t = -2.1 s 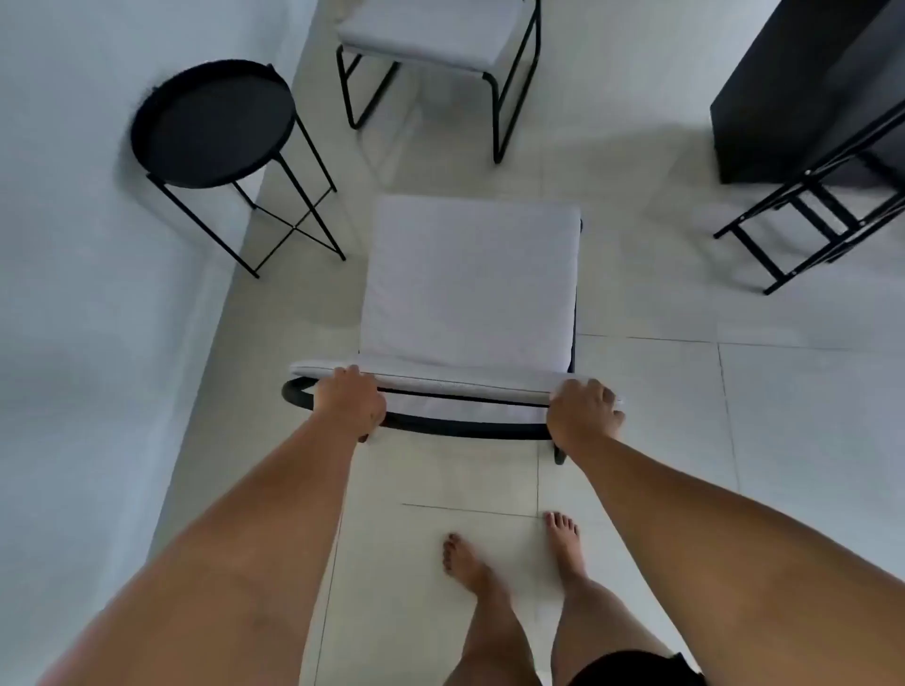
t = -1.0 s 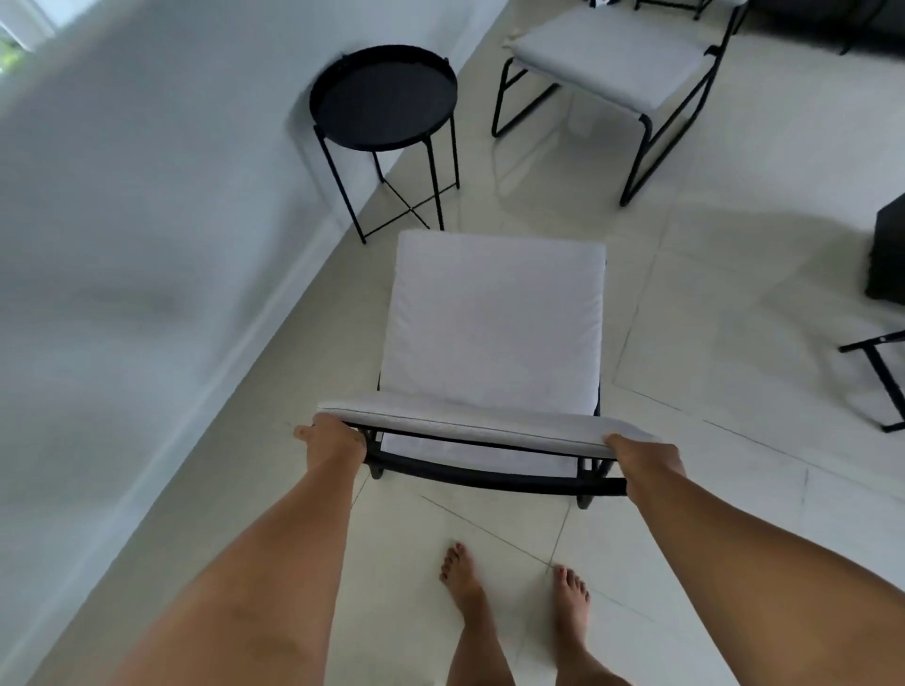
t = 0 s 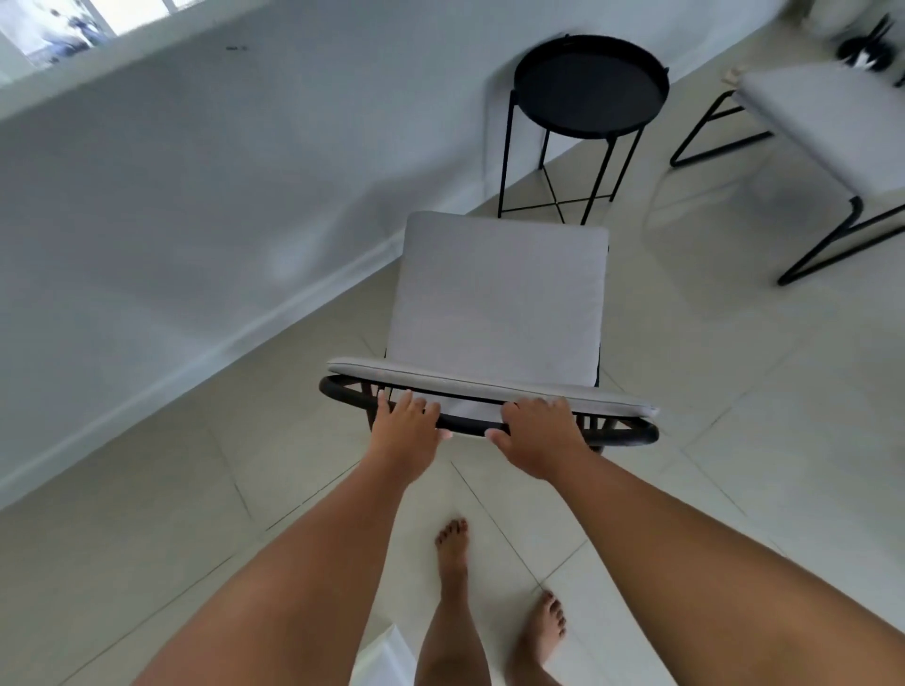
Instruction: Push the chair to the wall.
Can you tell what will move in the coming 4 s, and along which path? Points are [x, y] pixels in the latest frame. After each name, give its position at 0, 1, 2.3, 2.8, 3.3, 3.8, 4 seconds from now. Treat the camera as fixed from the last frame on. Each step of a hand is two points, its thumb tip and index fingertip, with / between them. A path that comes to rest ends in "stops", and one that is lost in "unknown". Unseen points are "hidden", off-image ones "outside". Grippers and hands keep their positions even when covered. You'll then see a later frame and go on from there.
grey cushioned chair with black metal frame: [498, 322] [476, 252] [394, 232] [378, 204] [404, 180] [427, 176] [426, 173]
left hand: [449, 427]/[432, 408] [415, 331]/[426, 302] [323, 306]/[330, 296] [296, 240]/[307, 237] [313, 191]/[323, 188] [341, 200]/[348, 196] [341, 199]/[348, 190]
right hand: [492, 424]/[513, 418] [496, 344]/[506, 349] [374, 329]/[399, 347] [325, 269]/[349, 292] [338, 226]/[359, 248] [371, 230]/[393, 248] [377, 212]/[402, 233]

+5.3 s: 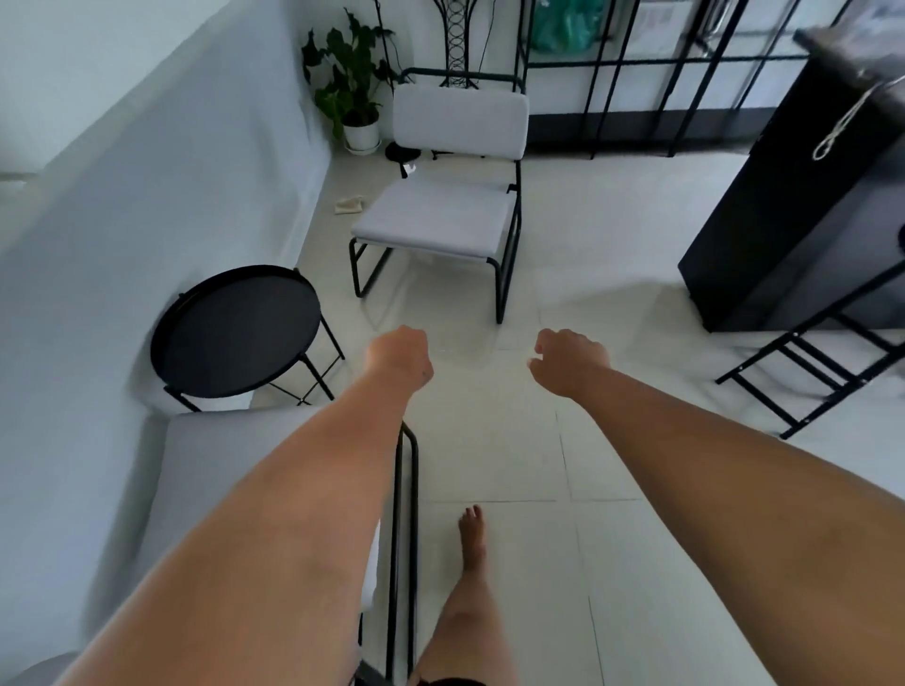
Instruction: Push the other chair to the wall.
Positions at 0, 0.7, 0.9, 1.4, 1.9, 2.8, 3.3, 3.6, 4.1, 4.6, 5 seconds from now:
grey cushioned chair with black metal frame: [440, 206] [440, 206] [440, 206] [440, 206] [440, 206] [440, 206] [440, 206] [440, 206] [446, 209] [468, 199] [465, 204]
left hand: [407, 365]/[411, 359] [532, 145]/[533, 146] [546, 111]/[550, 112] [549, 56]/[549, 55] [532, 24]/[532, 28] [483, 53]/[475, 63] [466, 70]/[462, 78] [481, 76]/[480, 85] [493, 77]/[496, 88] [543, 78]/[541, 82] [555, 86]/[545, 91]
right hand: [537, 356]/[542, 348] [617, 146]/[616, 150] [628, 99]/[627, 106] [615, 38]/[616, 40] [592, 8]/[594, 9] [483, 9]/[490, 5] [441, 36]/[443, 41] [447, 55]/[445, 60] [459, 63]/[455, 78] [509, 66]/[494, 78] [517, 69]/[505, 75]

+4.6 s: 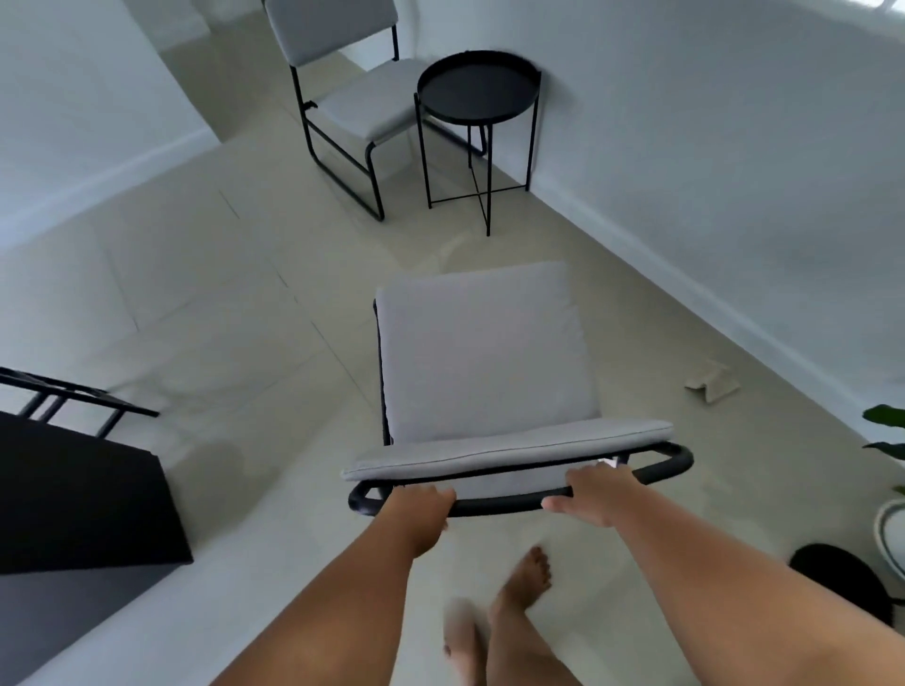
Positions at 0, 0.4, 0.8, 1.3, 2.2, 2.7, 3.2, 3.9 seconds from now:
grey cushioned chair with black metal frame: [491, 379] [483, 362] [508, 301] [519, 255] [540, 217] [552, 230] [556, 218] [554, 217]
left hand: [438, 515]/[439, 506] [382, 467]/[397, 445] [436, 345]/[441, 326] [475, 271]/[483, 259] [551, 200]/[544, 195] [591, 233]/[587, 227] [639, 215]/[636, 200] [643, 213]/[643, 204]
right hand: [542, 499]/[575, 491] [494, 461]/[529, 467] [534, 333]/[565, 343] [572, 247]/[598, 258] [628, 170]/[653, 166] [671, 196]/[684, 201] [703, 165]/[711, 167] [701, 170]/[704, 170]

